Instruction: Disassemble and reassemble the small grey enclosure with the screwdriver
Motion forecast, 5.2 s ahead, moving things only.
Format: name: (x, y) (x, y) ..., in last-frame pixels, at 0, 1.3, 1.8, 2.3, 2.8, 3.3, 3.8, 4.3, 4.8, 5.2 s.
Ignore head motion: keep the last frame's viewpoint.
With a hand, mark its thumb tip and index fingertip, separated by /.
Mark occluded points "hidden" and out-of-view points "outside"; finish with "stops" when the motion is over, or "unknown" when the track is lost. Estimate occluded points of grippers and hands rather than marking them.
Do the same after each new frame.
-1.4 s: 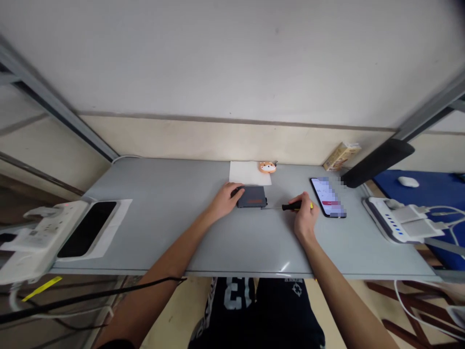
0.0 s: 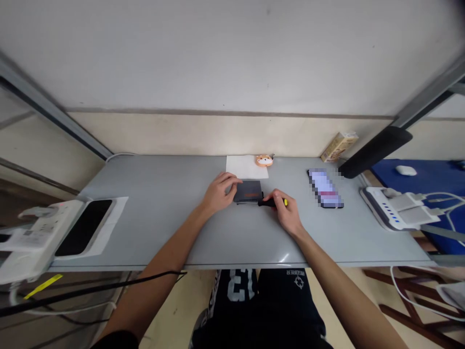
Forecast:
black and yellow screwdriver: (269, 203) (286, 196) (291, 193) (291, 194) (281, 180) (277, 181) (275, 187) (276, 187) (280, 182) (280, 180)
grey enclosure base with circuit board: (248, 193) (250, 191) (247, 192) (247, 192) (244, 198) (240, 197) (239, 196) (241, 197) (242, 197) (235, 196)
grey enclosure cover with red lettering: (248, 190) (252, 187) (248, 190) (248, 190) (245, 195) (241, 195) (240, 193) (242, 196) (242, 195) (236, 193)
left hand: (236, 184)/(243, 184) (253, 208)/(257, 203) (245, 181)/(244, 183) (235, 175)/(235, 174) (236, 184)/(242, 177) (241, 188)/(244, 182) (238, 183)/(242, 183) (248, 197)/(252, 196) (253, 196)/(255, 197) (232, 166)/(231, 167)
right hand: (274, 192)/(265, 202) (295, 181)/(285, 194) (304, 180)/(293, 190) (302, 178)/(294, 187) (291, 165)/(282, 176) (284, 169)/(277, 179) (279, 174)/(275, 186) (280, 173)/(276, 185) (288, 169)/(284, 178) (289, 167)/(284, 175)

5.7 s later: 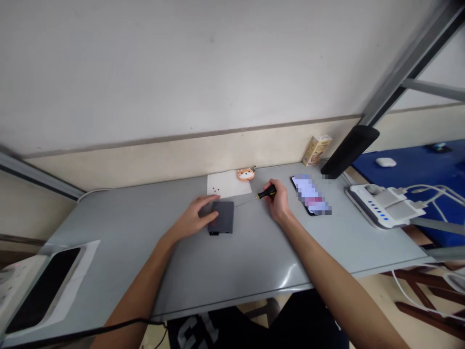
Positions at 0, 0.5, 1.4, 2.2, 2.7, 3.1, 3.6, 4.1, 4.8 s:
black and yellow screwdriver: (264, 193) (271, 201) (250, 212) (255, 205) (243, 193) (236, 187) (240, 186) (238, 191) (238, 186)
grey enclosure base with circuit board: (221, 219) (226, 218) (227, 216) (231, 214) stops
grey enclosure cover with red lettering: (222, 216) (227, 214) (242, 209) (253, 207) (251, 212) stops
left hand: (216, 211)/(219, 197) (223, 224)/(226, 206) (229, 231)/(228, 201) (230, 224)/(233, 205) (230, 224)/(234, 213) stops
right hand: (271, 180)/(267, 188) (274, 186)/(270, 200) (252, 200)/(247, 213) (260, 192)/(255, 205) (236, 184)/(239, 184) (243, 174)/(233, 171) (249, 168)/(243, 176) (241, 171)/(241, 178) (246, 167)/(240, 176)

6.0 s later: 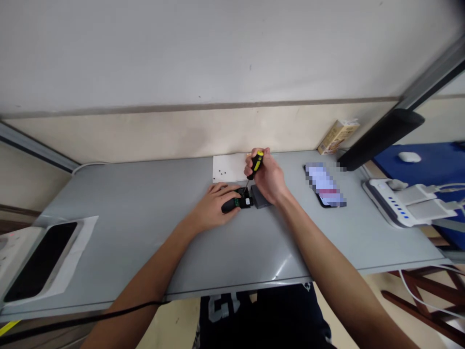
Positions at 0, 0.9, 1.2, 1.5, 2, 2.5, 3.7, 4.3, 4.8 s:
right hand: (270, 143)/(256, 156) (267, 149)/(259, 165) (266, 150)/(257, 166) (268, 151)/(257, 168) (267, 153)/(258, 168) (267, 152)/(258, 169) (269, 152)/(260, 167) (270, 150)/(258, 168) (272, 149)/(257, 168)

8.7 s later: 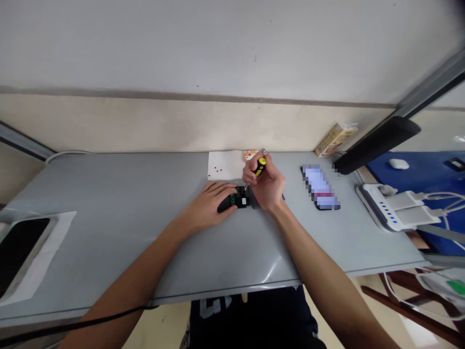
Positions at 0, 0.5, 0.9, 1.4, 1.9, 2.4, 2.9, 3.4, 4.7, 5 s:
left hand: (235, 206)/(242, 194) (235, 206)/(240, 198) (235, 205)/(239, 199) (235, 206)/(238, 195) (235, 205)/(239, 199) (235, 205)/(238, 200) (235, 207)/(238, 201) (235, 207)/(237, 202) (235, 207)/(239, 196) (235, 206)/(240, 197)
right hand: (269, 149)/(257, 171) (271, 150)/(255, 171) (269, 150)/(257, 172) (272, 149)/(258, 170) (263, 149)/(256, 159) (266, 149)/(262, 158) (258, 154)/(263, 162) (268, 149)/(258, 158) (272, 147)/(254, 162) (273, 148)/(255, 164)

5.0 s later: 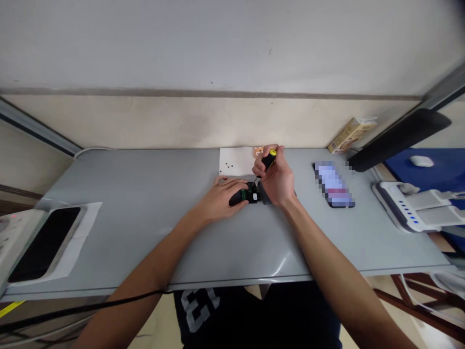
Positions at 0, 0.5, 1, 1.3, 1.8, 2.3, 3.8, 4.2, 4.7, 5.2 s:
black and yellow screwdriver: (266, 164) (272, 161) (279, 157) (279, 158) (289, 158) (252, 155) (247, 160) stops
left hand: (247, 201)/(251, 191) (245, 194)/(246, 192) (244, 189)/(243, 192) (243, 190)/(242, 191) (252, 167)/(251, 167) (227, 179)/(227, 185) stops
right hand: (288, 141)/(269, 157) (294, 138)/(273, 155) (296, 140)/(284, 150) (298, 141)/(285, 150) (306, 143)/(295, 153) (263, 134)/(255, 149) (259, 141)/(249, 157) stops

